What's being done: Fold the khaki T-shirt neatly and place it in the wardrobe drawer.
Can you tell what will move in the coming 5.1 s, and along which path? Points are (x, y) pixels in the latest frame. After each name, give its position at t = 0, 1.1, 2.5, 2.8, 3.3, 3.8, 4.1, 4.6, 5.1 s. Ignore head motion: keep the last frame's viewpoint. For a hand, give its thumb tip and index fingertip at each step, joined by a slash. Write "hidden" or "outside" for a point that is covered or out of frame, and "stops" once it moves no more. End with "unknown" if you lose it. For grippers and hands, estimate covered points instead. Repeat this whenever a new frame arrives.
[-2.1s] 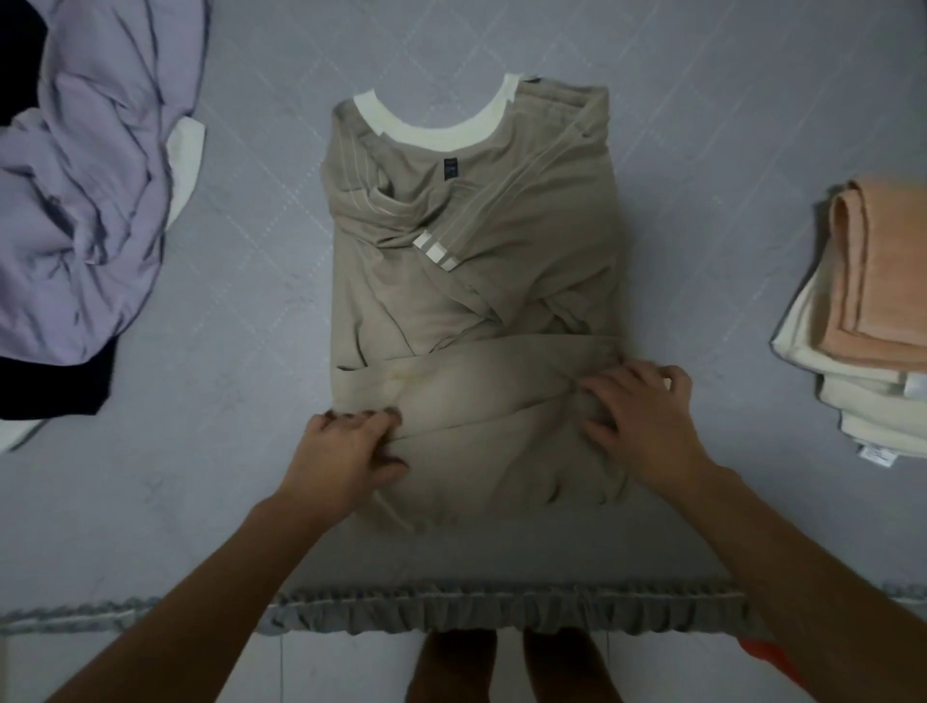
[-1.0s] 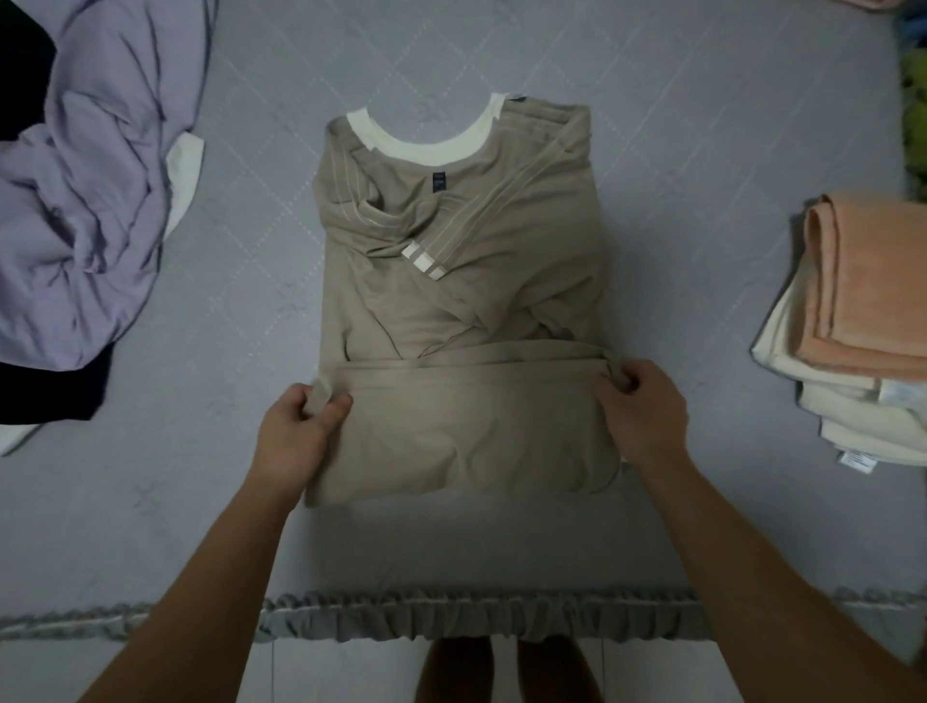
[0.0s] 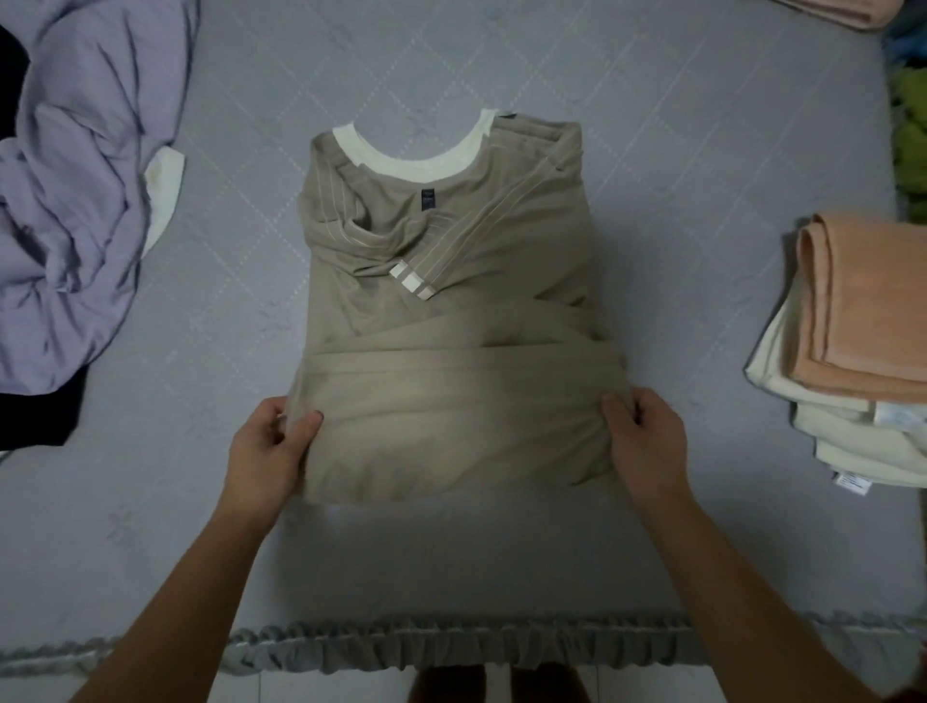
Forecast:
khaki T-shirt with white collar: (458, 319) (451, 357) (460, 432) (461, 441) outside hidden hidden hidden hidden
left hand: (316, 413)/(310, 411) (259, 326)/(253, 310) (354, 412)/(325, 366) (339, 416)/(316, 427) outside unknown
right hand: (609, 396)/(611, 417) (625, 305)/(634, 296) (566, 390)/(609, 345) (593, 401)/(599, 399) (634, 508)/(621, 577) unknown

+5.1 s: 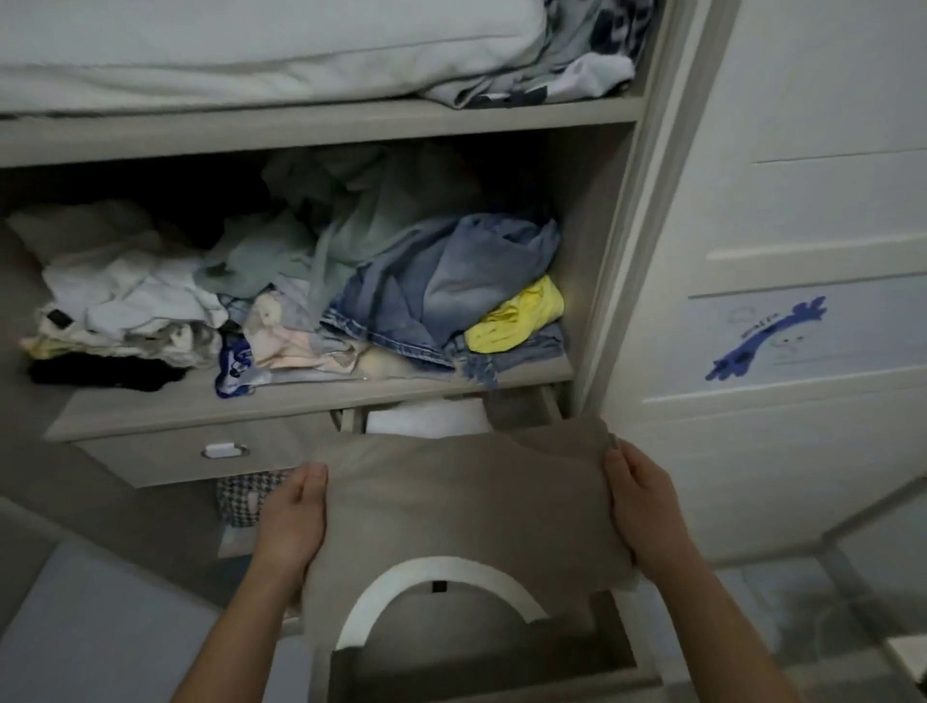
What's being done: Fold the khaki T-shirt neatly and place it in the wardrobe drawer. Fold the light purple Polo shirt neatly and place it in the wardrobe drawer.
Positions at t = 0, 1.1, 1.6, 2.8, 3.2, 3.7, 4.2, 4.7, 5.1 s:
khaki T-shirt with white collar: (466, 515) (446, 492) (458, 490) (458, 498) (459, 493) (477, 488) (477, 488) hidden hidden
left hand: (321, 467)/(330, 469) (376, 441)/(389, 411) (399, 459)/(385, 419) (412, 481)/(420, 414) (426, 463)/(396, 437) (457, 505)/(464, 483) outside unknown
right hand: (609, 449)/(586, 453) (507, 440)/(501, 400) (518, 450)/(521, 412) (496, 461)/(514, 423) (484, 491)/(508, 447) (597, 517)/(601, 488) outside unknown

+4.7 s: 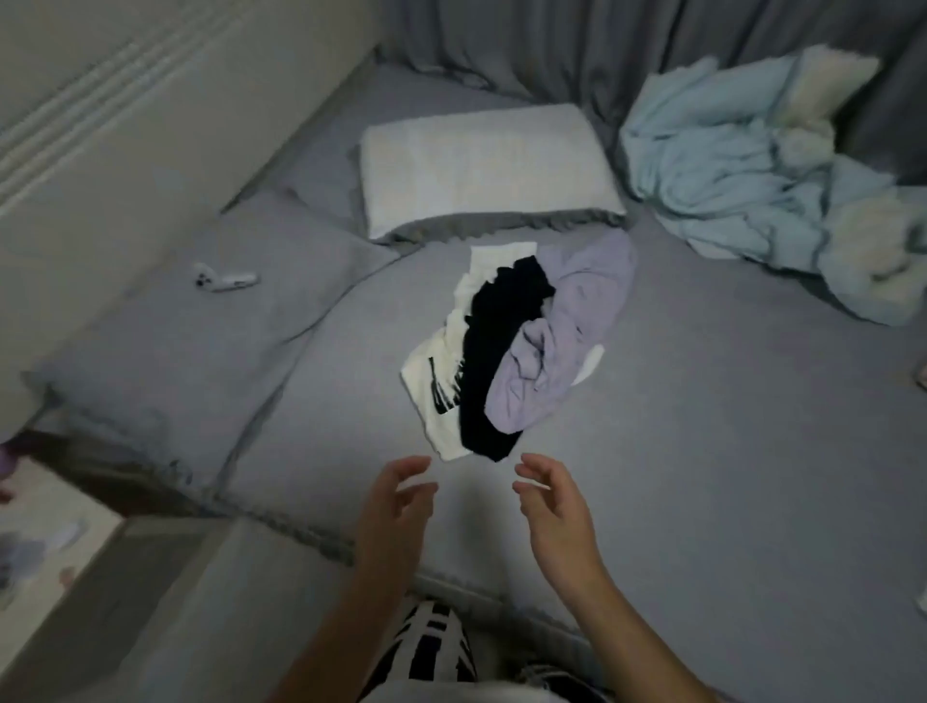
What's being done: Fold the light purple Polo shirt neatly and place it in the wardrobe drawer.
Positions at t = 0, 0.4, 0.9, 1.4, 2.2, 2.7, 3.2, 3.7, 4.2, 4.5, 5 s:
light purple polo shirt: (558, 330) (558, 330) (557, 341) (569, 401) (692, 420) (770, 481) (715, 419) (686, 392) (734, 423) (732, 466) (670, 428)
left hand: (427, 490)/(428, 468) (508, 401)/(511, 386) (536, 372)/(529, 371) (588, 439)/(585, 444) (847, 401)/(846, 386) outside outside outside outside outside (771, 280)/(773, 264)
right hand: (525, 489)/(518, 462) (557, 448)/(559, 434) (550, 406)/(557, 400) (623, 430)/(618, 424) outside outside outside outside outside outside (879, 330)/(884, 320)

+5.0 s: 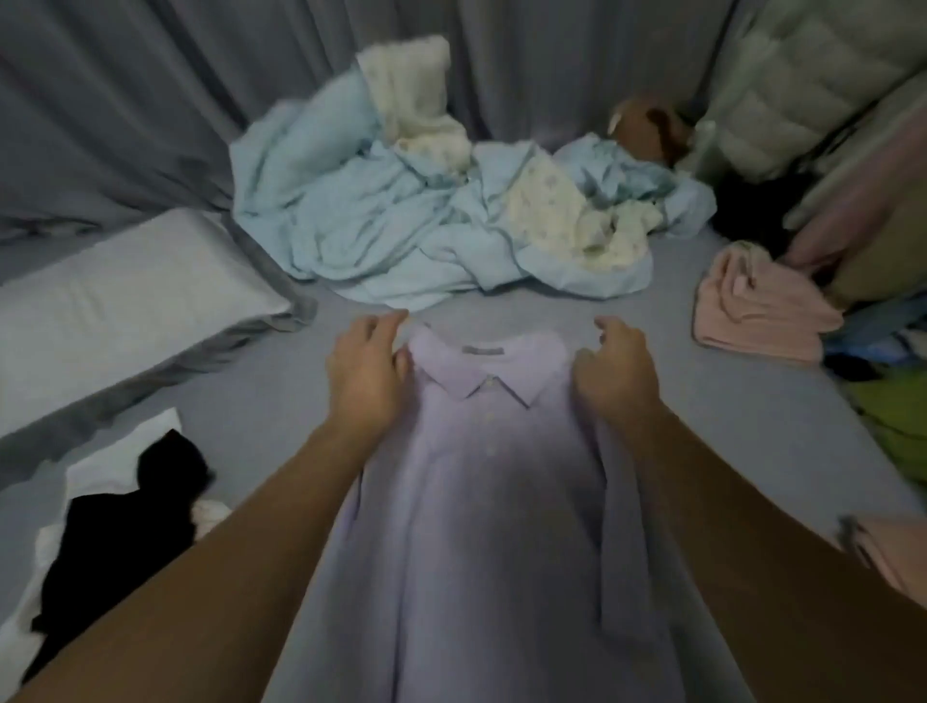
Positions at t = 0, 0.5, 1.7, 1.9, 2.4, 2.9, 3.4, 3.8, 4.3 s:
light purple polo shirt: (492, 544) (498, 588) (480, 625) (490, 667) (487, 682) outside outside (548, 675) (548, 646)
left hand: (405, 353)/(403, 325) (472, 539)/(454, 499) outside outside outside outside (620, 675)/(620, 619) (651, 610)/(636, 563) (656, 555)/(639, 505)
right hand: (582, 351)/(586, 328) (521, 569)/(534, 517) outside outside outside outside (719, 542)/(720, 563) (755, 487)/(744, 489) (751, 483)/(729, 495)

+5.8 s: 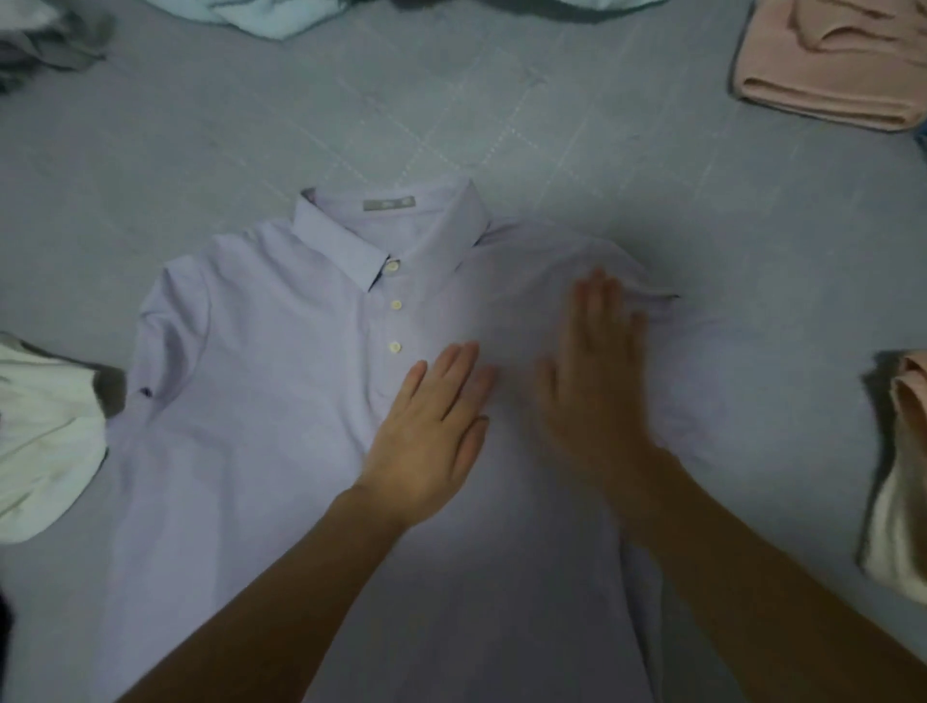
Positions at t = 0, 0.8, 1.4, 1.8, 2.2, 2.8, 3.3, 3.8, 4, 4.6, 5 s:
light purple polo shirt: (398, 536) (391, 523) (345, 537) (362, 533) (322, 537) (361, 530) (375, 524) (375, 524) (375, 524) (375, 524) (385, 579)
left hand: (476, 417)/(482, 368) (123, 389)/(134, 367) (93, 351)/(104, 348) (133, 359)/(98, 362) (35, 326)/outside (94, 399)/(83, 377) (263, 358)/(250, 307) (161, 321)/(153, 255) (258, 382)/(246, 328) (388, 449)/(388, 387) outside/(659, 699)
right hand: (547, 359)/(586, 293) (258, 426)/(269, 356) (252, 427)/(267, 355) (254, 426)/(270, 353) (254, 426)/(266, 354) (252, 425)/(260, 352) (276, 424)/(302, 355) (299, 423)/(323, 350) (299, 422)/(324, 349) (537, 393)/(571, 326) (705, 361)/(731, 369)

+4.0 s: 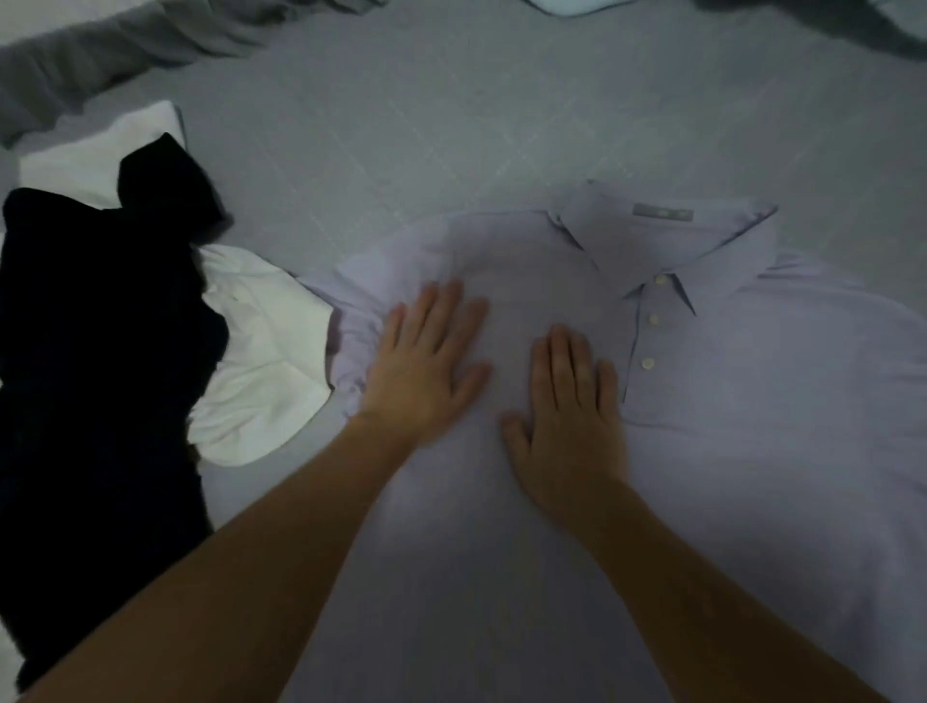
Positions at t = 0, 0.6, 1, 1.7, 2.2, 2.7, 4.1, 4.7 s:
light purple polo shirt: (623, 544) (623, 544) (612, 606) (623, 667) (552, 613) (550, 587) (540, 598) (556, 597)
left hand: (479, 364)/(474, 306) (651, 475)/(643, 406) outside outside outside outside outside outside
right hand: (511, 415)/(548, 345) (804, 450)/(864, 389) outside outside outside outside outside outside

